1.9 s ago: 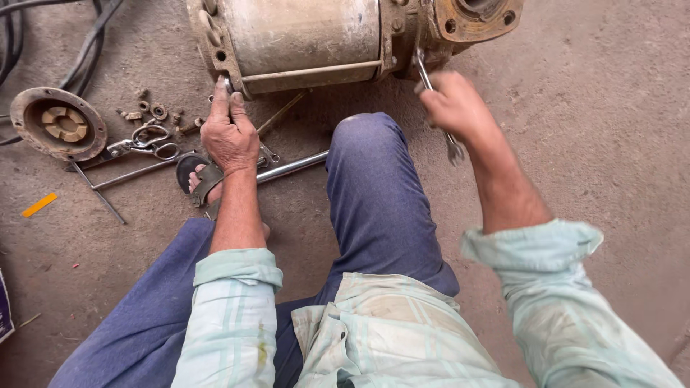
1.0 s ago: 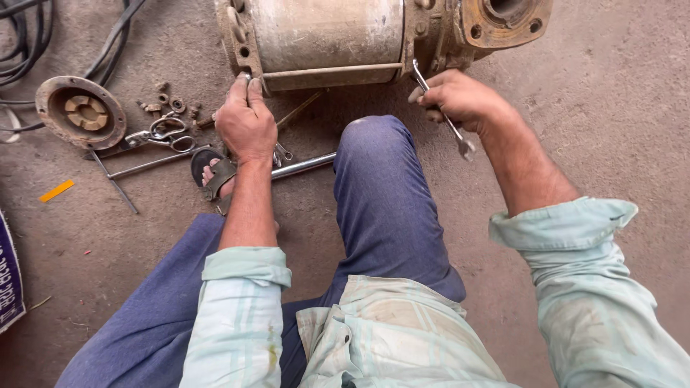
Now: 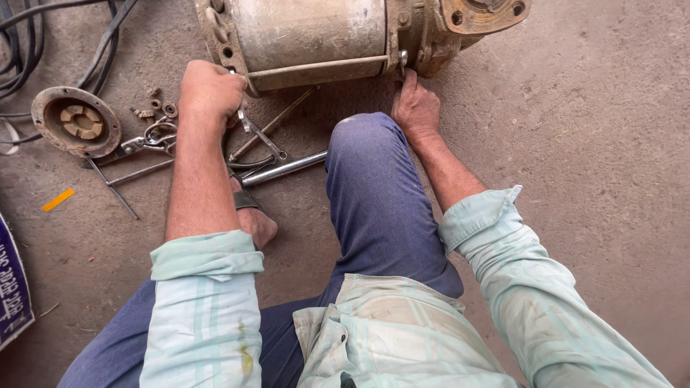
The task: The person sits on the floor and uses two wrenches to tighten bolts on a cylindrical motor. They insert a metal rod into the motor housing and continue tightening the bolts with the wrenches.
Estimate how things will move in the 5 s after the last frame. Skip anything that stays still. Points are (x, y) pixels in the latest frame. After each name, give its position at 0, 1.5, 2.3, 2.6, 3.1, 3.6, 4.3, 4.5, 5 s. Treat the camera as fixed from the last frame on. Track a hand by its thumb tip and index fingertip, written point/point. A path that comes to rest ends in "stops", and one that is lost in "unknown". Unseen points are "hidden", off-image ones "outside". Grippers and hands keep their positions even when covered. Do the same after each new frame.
long steel combination wrench: (403, 78) (424, 96) (429, 91) (459, 78) (404, 91) (416, 98) (432, 95) (405, 95) (422, 92)
shorter steel wrench: (240, 110) (236, 85) (241, 89) (238, 87) (221, 100) (239, 83) stops
left hand: (240, 84)/(241, 86) (244, 91)/(228, 74) (249, 95)/(229, 76) (251, 97)/(226, 73) (233, 85)/(236, 89) (246, 86)/(242, 85) (246, 96)/(225, 78) (241, 87)/(230, 84) (245, 90)/(228, 74)
right hand: (401, 89)/(408, 67) (424, 101)/(426, 92) (414, 92)/(414, 90) (454, 81)/(448, 82) (397, 105)/(407, 79) (405, 98)/(406, 76) (427, 101)/(426, 83) (399, 106)/(404, 82) (416, 101)/(415, 93)

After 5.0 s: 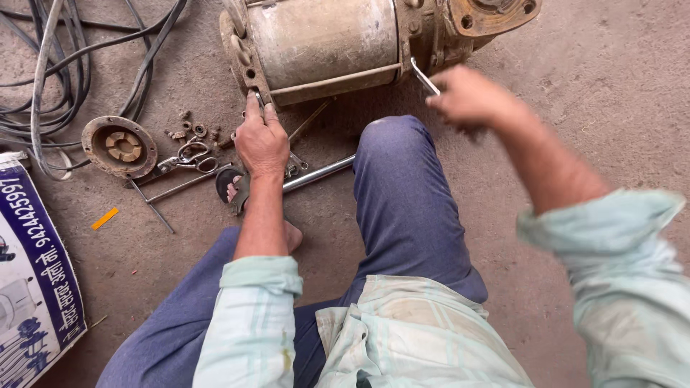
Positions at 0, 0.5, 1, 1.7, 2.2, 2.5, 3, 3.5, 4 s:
long steel combination wrench: (438, 94) (437, 103) (418, 96) (450, 86) (427, 100) (417, 85) (451, 86) (419, 91) (435, 65)
shorter steel wrench: (260, 103) (256, 105) (259, 103) (263, 102) (265, 103) (262, 107) (267, 114) (259, 117) (260, 124)
left hand: (268, 105)/(252, 92) (267, 107)/(249, 92) (268, 99)/(260, 107) (274, 108)/(252, 88) (272, 108)/(256, 95) (269, 106)/(262, 98) (270, 117)/(259, 104) (265, 137)/(257, 122) (270, 137)/(257, 129)
right hand: (432, 102)/(431, 95) (435, 108)/(436, 84) (413, 110)/(422, 81) (447, 93)/(451, 100) (422, 117)/(427, 111) (408, 102)/(419, 98) (442, 86)/(432, 77) (415, 117)/(420, 91) (451, 73)/(448, 56)

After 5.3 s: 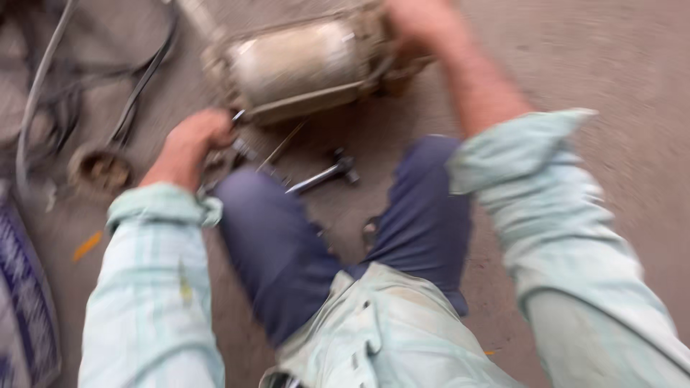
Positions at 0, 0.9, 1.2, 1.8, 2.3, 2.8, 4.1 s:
long steel combination wrench: (383, 65) (396, 70) (404, 82) (393, 117) (389, 120) (405, 108) (406, 104)
shorter steel wrench: (233, 121) (257, 149) (252, 151) (249, 146) (258, 146) (259, 139) (251, 136)
left hand: (233, 135)/(229, 133) (255, 147)/(258, 132) (251, 155)/(259, 138) (248, 145)/(254, 128) (250, 137)/(266, 134) (262, 137)/(264, 141) (250, 143)/(265, 146)
right hand: (405, 39)/(401, 33) (405, 58)/(406, 40) (406, 87)/(418, 75) (394, 130)/(401, 124) (389, 138)/(396, 128) (406, 119)/(414, 110) (410, 112)/(416, 108)

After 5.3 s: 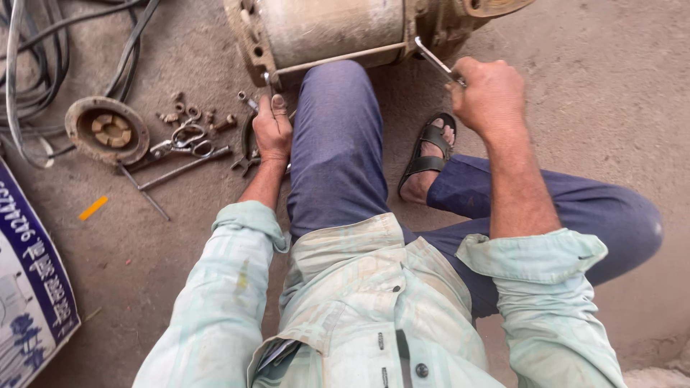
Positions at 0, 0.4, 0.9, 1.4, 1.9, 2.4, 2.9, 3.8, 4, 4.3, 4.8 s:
long steel combination wrench: (448, 71) (441, 68) (444, 71) (437, 61) (438, 64) (445, 80) (440, 69) (447, 69) (447, 70) (448, 73) (444, 83)
shorter steel wrench: (271, 96) (265, 90) (266, 93) (266, 83) (274, 90) (277, 103) (266, 92) (266, 88) (268, 82) (271, 96) (274, 111)
left hand: (278, 93)/(280, 95) (267, 87)/(269, 93) (264, 96)/(286, 116) (277, 87)/(278, 111) (287, 86)/(285, 102) (290, 95)/(283, 94) (275, 92)/(275, 110) (262, 89)/(282, 112) (274, 83)/(289, 106) (283, 90)/(293, 117) (293, 116)/(281, 120)
right hand: (448, 84)/(457, 81) (444, 82)/(454, 76) (445, 83)/(455, 75) (444, 80)/(454, 73) (443, 85)/(449, 71) (446, 95)/(454, 88) (444, 84)/(454, 75) (447, 80)/(455, 74) (446, 81)/(455, 75) (446, 82)/(455, 78) (444, 99)/(455, 95)

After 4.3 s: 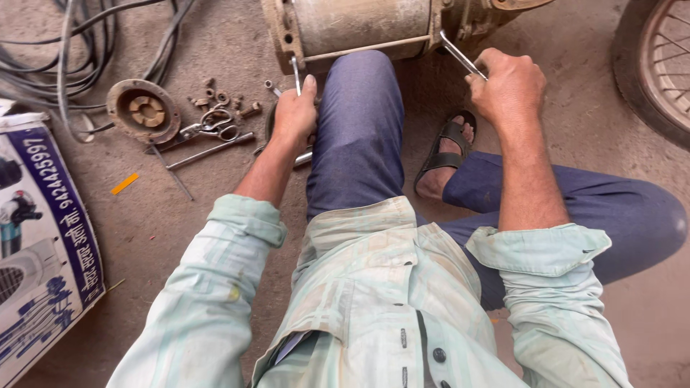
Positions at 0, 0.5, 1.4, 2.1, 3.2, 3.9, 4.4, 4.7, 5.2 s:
long steel combination wrench: (471, 67) (467, 76) (463, 65) (462, 69) (463, 77) (461, 69) (461, 67) (458, 68) (456, 73)
shorter steel wrench: (298, 83) (298, 99) (297, 73) (292, 66) (306, 99) (297, 83) (300, 81) (301, 71) (300, 97)
left hand: (309, 78)/(317, 105) (316, 105)/(305, 108) (296, 82)/(311, 104) (294, 72)/(307, 89) (321, 105)/(311, 102) (309, 72)/(309, 83) (315, 80)/(312, 96) (303, 76)/(316, 104) (309, 98)/(308, 114)
right hand: (469, 76)/(479, 72) (466, 92)/(477, 88) (462, 77)/(470, 70) (463, 83)/(468, 73) (466, 104)/(470, 74) (463, 91)/(464, 70) (462, 90)/(464, 76) (459, 89)/(462, 77) (460, 102)/(465, 78)

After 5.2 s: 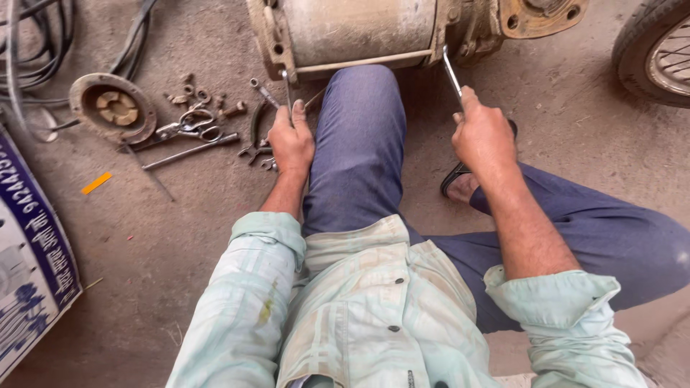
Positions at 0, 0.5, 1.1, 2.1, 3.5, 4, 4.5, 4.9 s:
long steel combination wrench: (456, 86) (455, 77) (450, 64) (449, 77) (446, 77) (445, 73) (442, 77) (453, 81)
shorter steel wrench: (289, 100) (292, 81) (279, 75) (275, 74) (279, 81) (275, 72) (278, 79) (294, 87)
left hand: (299, 102)/(297, 117) (312, 86)/(297, 86) (283, 81)/(294, 97) (270, 82)/(286, 107) (306, 82)/(292, 83) (278, 75)/(294, 99) (284, 82)/(295, 107) (308, 83)/(301, 94)
right hand: (457, 117)/(465, 92) (454, 111)/(464, 84) (449, 97)/(458, 82) (448, 107)/(456, 88) (448, 110)/(453, 81) (444, 100)/(448, 90) (438, 94)/(443, 77) (434, 113)/(452, 104)

